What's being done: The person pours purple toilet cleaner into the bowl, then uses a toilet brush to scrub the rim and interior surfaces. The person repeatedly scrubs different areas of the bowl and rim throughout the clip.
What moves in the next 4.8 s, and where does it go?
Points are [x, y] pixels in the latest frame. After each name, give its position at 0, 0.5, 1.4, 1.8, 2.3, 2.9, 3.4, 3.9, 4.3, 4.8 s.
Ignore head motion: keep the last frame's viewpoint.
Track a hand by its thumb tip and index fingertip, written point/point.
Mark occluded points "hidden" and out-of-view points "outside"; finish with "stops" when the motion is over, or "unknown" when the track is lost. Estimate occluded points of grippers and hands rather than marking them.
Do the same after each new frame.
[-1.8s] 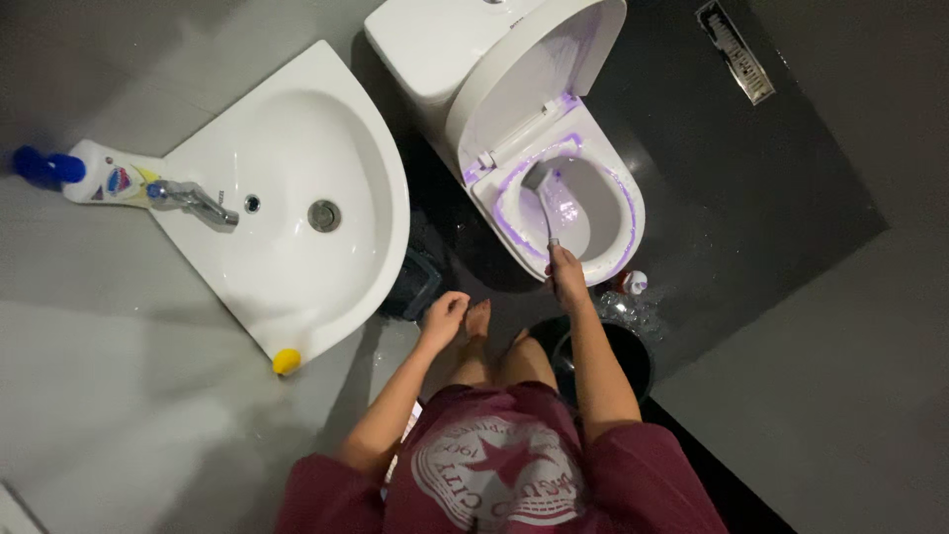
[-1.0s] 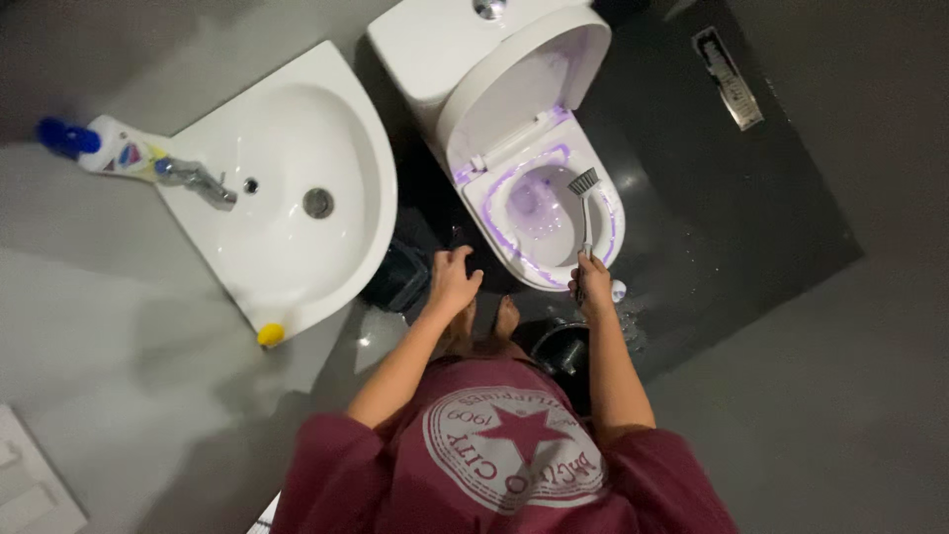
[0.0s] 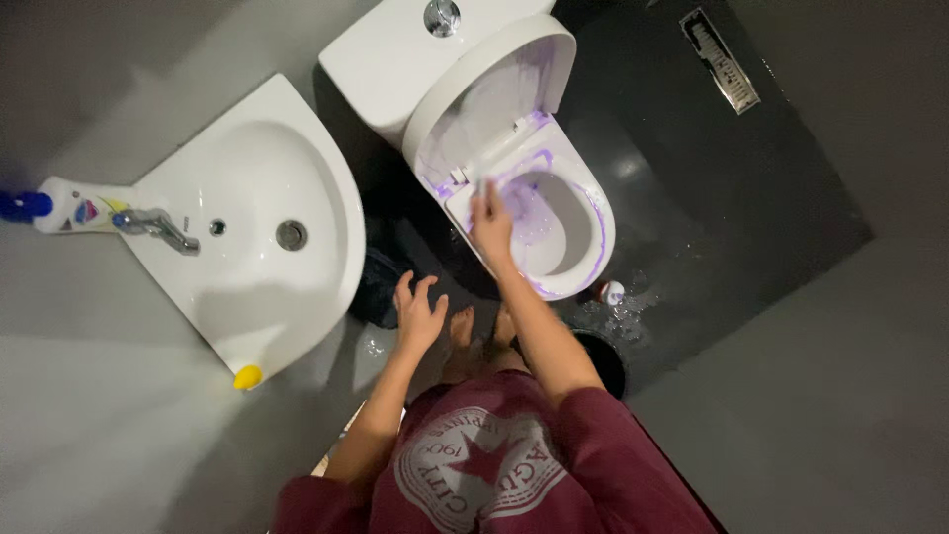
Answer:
grey toilet brush: [480, 166] [530, 103] [551, 87] [552, 87] [557, 90] [496, 134] [508, 125] [449, 180] [459, 169] [486, 153]
left hand: [444, 297]/[433, 277] [445, 283]/[435, 264] [444, 271]/[434, 253] [447, 260]/[438, 243] [445, 261]/[435, 243] [440, 264]/[431, 249] [434, 268]/[424, 253] [431, 272]/[421, 255] [428, 275]/[418, 258] [424, 275]/[414, 258]
right hand: [482, 186]/[499, 169] [509, 146]/[523, 136] [551, 103]/[542, 109] [544, 106]/[543, 113] [546, 112]/[544, 116] [497, 148]/[490, 171] [488, 158]/[504, 150] [441, 204]/[450, 193] [463, 209]/[472, 186] [502, 197]/[508, 168]

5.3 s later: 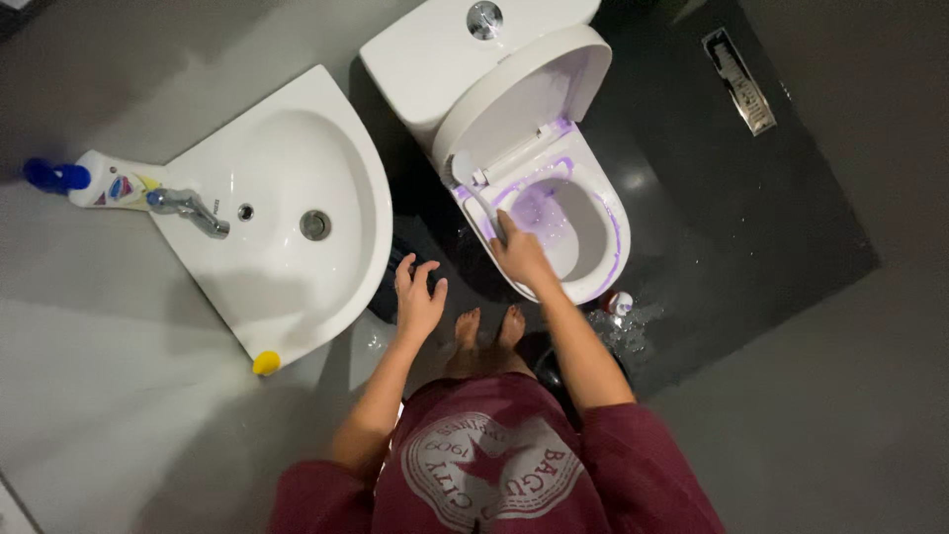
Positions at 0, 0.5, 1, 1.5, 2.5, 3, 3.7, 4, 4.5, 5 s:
grey toilet brush: [483, 202] [487, 196] [486, 192] [486, 189] [481, 187] [528, 152] [560, 129] [579, 122] [593, 110] [595, 110]
left hand: [444, 284]/[436, 265] [439, 283]/[431, 267] [444, 284]/[436, 268] [448, 283]/[442, 267] [448, 277]/[441, 261] [454, 273]/[449, 258] [480, 243]/[473, 229] [490, 231]/[483, 217] stops
right hand: [494, 239]/[502, 208] [494, 225]/[501, 201] [496, 223]/[496, 206] [488, 224]/[497, 196] [475, 195]/[477, 194] [509, 177]/[499, 187] [539, 142]/[542, 141] [561, 138]/[569, 134] [571, 131]/[575, 133] [578, 119]/[581, 122]

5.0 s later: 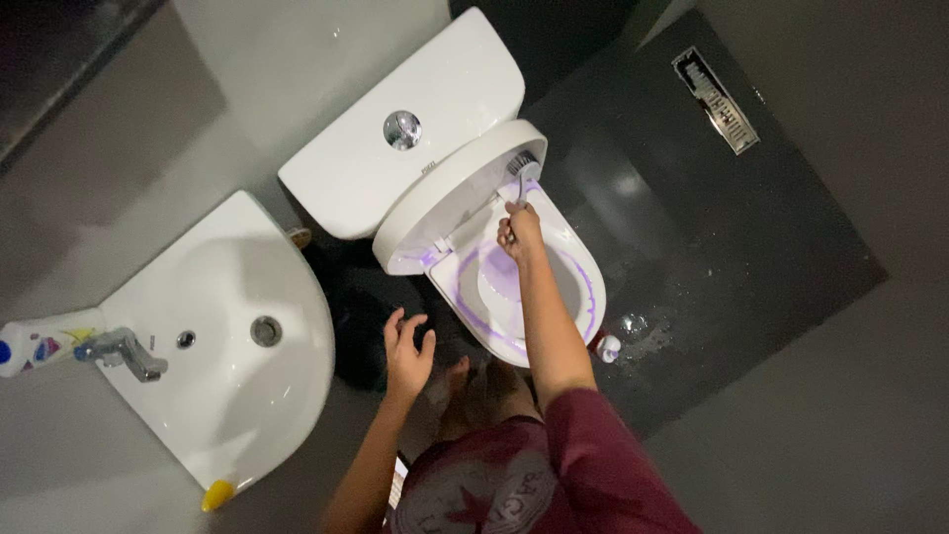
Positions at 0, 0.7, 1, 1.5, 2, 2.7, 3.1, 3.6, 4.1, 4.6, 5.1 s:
grey toilet brush: [522, 187] [502, 197] [503, 200] [504, 203] [471, 253] [469, 266] [443, 291] stops
left hand: [431, 332]/[422, 319] [434, 329]/[425, 315] [435, 331]/[427, 316] [432, 336]/[425, 321] [425, 351]/[417, 335] [406, 385]/[399, 368] [403, 383]/[395, 367] [402, 391]/[393, 376] [399, 387]/[389, 372] [389, 383]/[379, 368] [390, 405]/[383, 390]
right hand: [505, 200]/[510, 200] [479, 237]/[507, 211] [482, 242]/[513, 216] [478, 237]/[509, 209] [461, 297]/[477, 280] [498, 318]/[485, 277] [483, 330]/[465, 297] [472, 317]/[457, 288] [451, 322]/[450, 294] [437, 319]/[442, 303] [434, 308]/[438, 306]

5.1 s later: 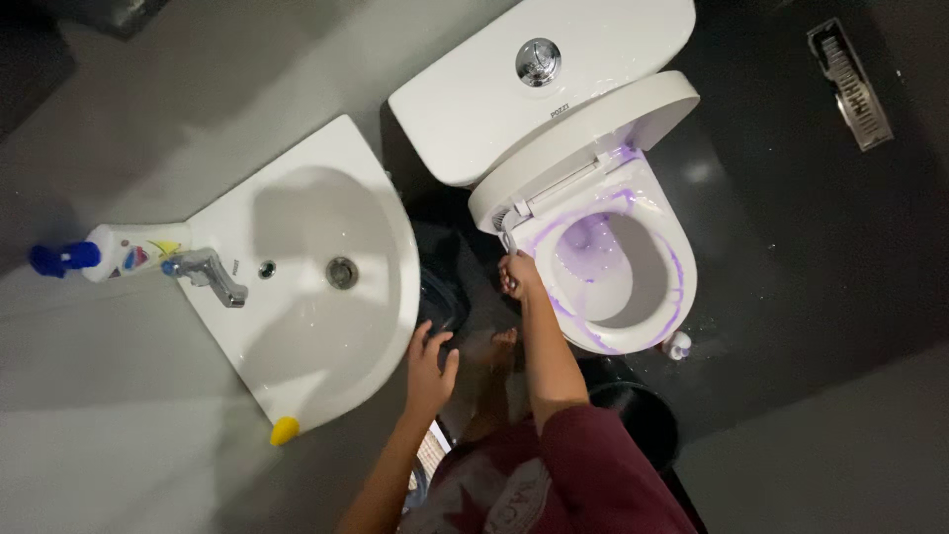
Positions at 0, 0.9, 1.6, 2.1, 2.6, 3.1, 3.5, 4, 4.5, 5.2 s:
grey toilet brush: [507, 237] [519, 219] [547, 199] [596, 174] [538, 225] [605, 178] [634, 156] [645, 122] [648, 104] [633, 117]
left hand: [455, 351]/[449, 335] [456, 341]/[449, 324] [470, 334]/[464, 318] [500, 310]/[495, 293] [524, 297]/[519, 279] [532, 284]/[526, 267] [543, 268]/[536, 251] [549, 163]/[537, 137] [554, 105]/[549, 96] [557, 101]/[553, 98]
right hand: [499, 259]/[504, 258] [502, 235]/[516, 245] [535, 216]/[537, 224] [583, 200]/[567, 209] [541, 247]/[536, 257] [591, 197]/[590, 206] [612, 178]/[613, 185] [623, 131]/[634, 141] [627, 119]/[627, 122] [606, 134]/[614, 129]

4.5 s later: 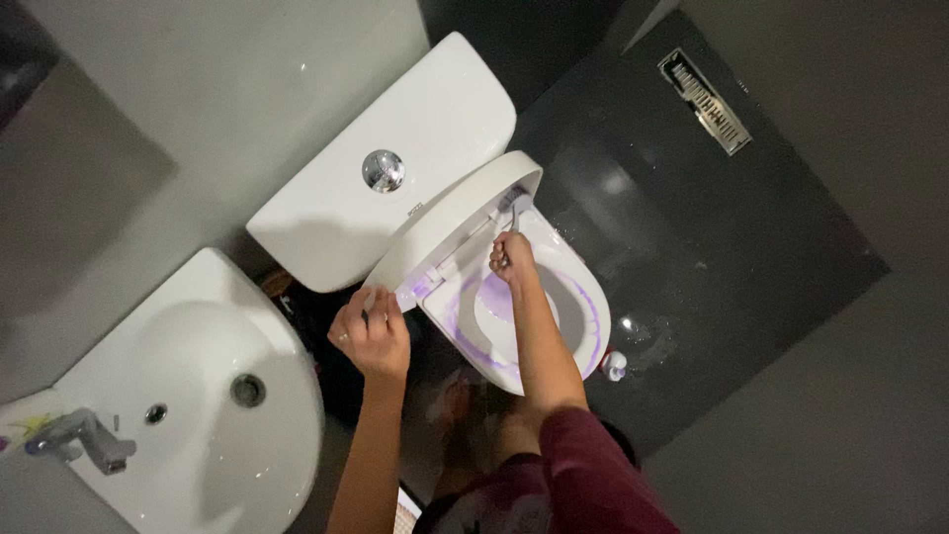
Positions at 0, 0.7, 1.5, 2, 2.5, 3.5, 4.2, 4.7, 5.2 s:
grey toilet brush: [515, 220] [511, 224] [510, 238] [481, 273] [456, 299] [514, 235] [510, 240] [498, 257] [458, 287]
left hand: [390, 293]/[380, 290] [391, 291]/[384, 292] [385, 298]/[380, 295] [388, 302]/[380, 299] [387, 305]/[378, 303] [383, 302]/[376, 301] [383, 300]/[374, 300] [379, 304]/[371, 306] [378, 318]/[368, 316]
right hand: [500, 236]/[499, 240] [489, 246]/[498, 238] [502, 272]/[514, 250] [477, 277]/[475, 286] [453, 302]/[454, 314] [518, 269]/[527, 244] [511, 280]/[520, 247] [502, 290]/[507, 270] [473, 312]/[479, 294]

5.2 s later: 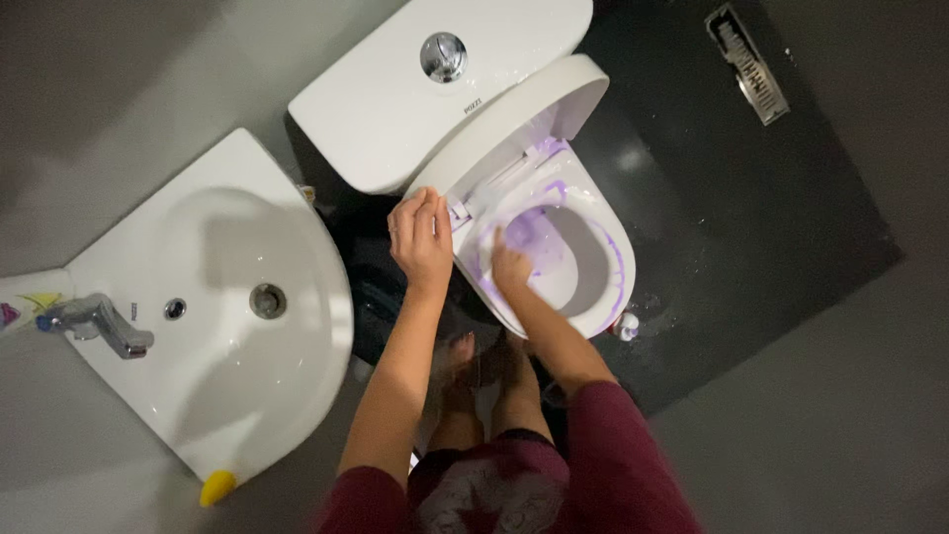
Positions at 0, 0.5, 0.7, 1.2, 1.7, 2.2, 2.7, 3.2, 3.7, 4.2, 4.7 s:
grey toilet brush: [489, 217] [486, 232] [485, 234] [471, 254] [471, 262] [472, 254] [472, 238] [475, 254] [493, 243] [547, 211] [515, 222]
right hand: [502, 244]/[509, 227] [492, 272]/[499, 243] [500, 269]/[501, 242] [481, 283]/[482, 255] [484, 284]/[482, 260] [488, 280]/[486, 255] [479, 253]/[480, 250] [484, 269]/[483, 255] [514, 267]/[508, 249] [543, 248]/[554, 227] [511, 258]/[518, 235]

